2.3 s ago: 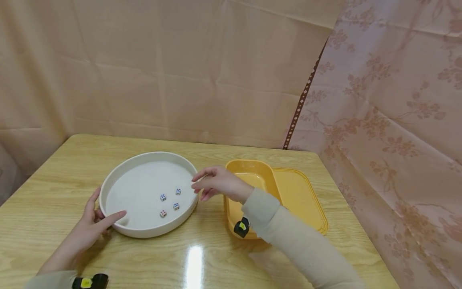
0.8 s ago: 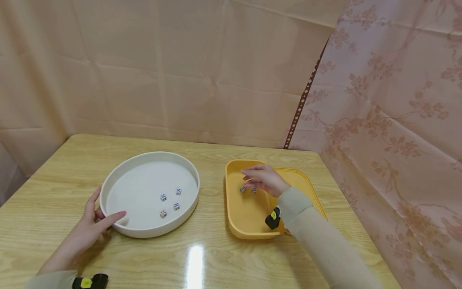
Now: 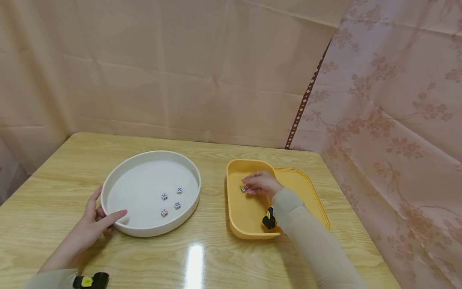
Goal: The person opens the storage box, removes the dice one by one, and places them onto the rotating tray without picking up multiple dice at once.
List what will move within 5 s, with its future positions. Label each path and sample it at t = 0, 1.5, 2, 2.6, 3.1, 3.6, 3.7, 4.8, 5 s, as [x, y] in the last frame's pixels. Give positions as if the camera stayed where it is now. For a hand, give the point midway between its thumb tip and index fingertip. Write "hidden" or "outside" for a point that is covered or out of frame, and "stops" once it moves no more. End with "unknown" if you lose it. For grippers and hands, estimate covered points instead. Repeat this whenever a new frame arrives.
right hand: [243, 181] [244, 186] [244, 184] [245, 181] [240, 172] [228, 161] [224, 160] [190, 165] [189, 165]

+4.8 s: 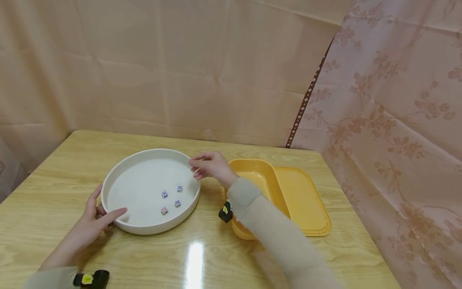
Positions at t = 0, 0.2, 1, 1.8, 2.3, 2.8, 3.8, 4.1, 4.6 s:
right hand: [190, 162] [189, 163] [178, 163] [178, 167] [178, 163] [183, 151] [222, 160] [227, 171] [234, 177]

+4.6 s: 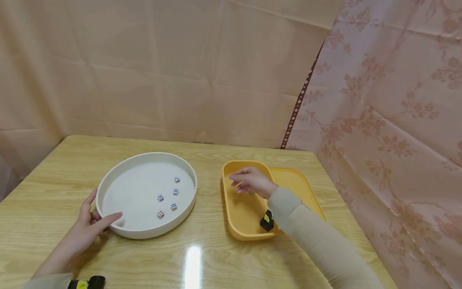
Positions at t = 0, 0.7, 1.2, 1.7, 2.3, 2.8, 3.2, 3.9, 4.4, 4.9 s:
small white die: hidden hidden hidden [238, 191] [238, 190] [236, 188] [236, 179] [233, 167] [219, 165] [202, 168]
right hand: [231, 178] [236, 187] [237, 192] [237, 194] [236, 194] [235, 191] [236, 181] [232, 169] [218, 168] [201, 171]

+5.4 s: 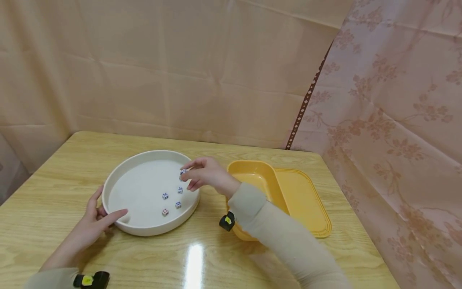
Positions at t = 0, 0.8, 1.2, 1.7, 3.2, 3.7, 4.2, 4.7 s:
small white die: [183, 171] [157, 182] [151, 189] [150, 193] [149, 198] stops
right hand: [182, 174] [156, 183] [149, 192] [148, 196] [146, 202] [146, 201] [146, 195] [151, 188]

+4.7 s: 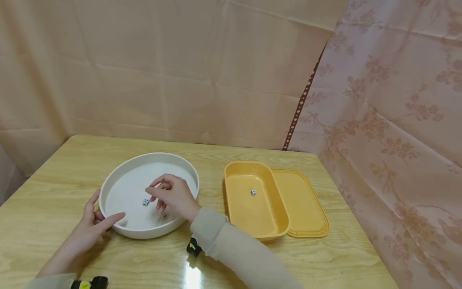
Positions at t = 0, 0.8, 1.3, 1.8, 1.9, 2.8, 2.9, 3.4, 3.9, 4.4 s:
right hand: [149, 190] [169, 176] [193, 170] [213, 167] [217, 168] [242, 171] [244, 171] [253, 167] [255, 169] [251, 177]

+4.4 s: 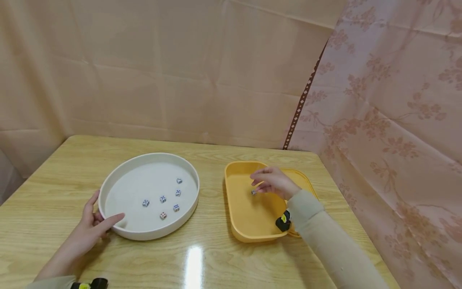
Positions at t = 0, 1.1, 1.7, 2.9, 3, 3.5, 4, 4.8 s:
small white die: [253, 193] hidden [252, 190] hidden hidden [241, 185] [237, 175] [217, 155]
right hand: [252, 178] [250, 192] [250, 193] [247, 192] [247, 191] [242, 186] [236, 177] [216, 158]

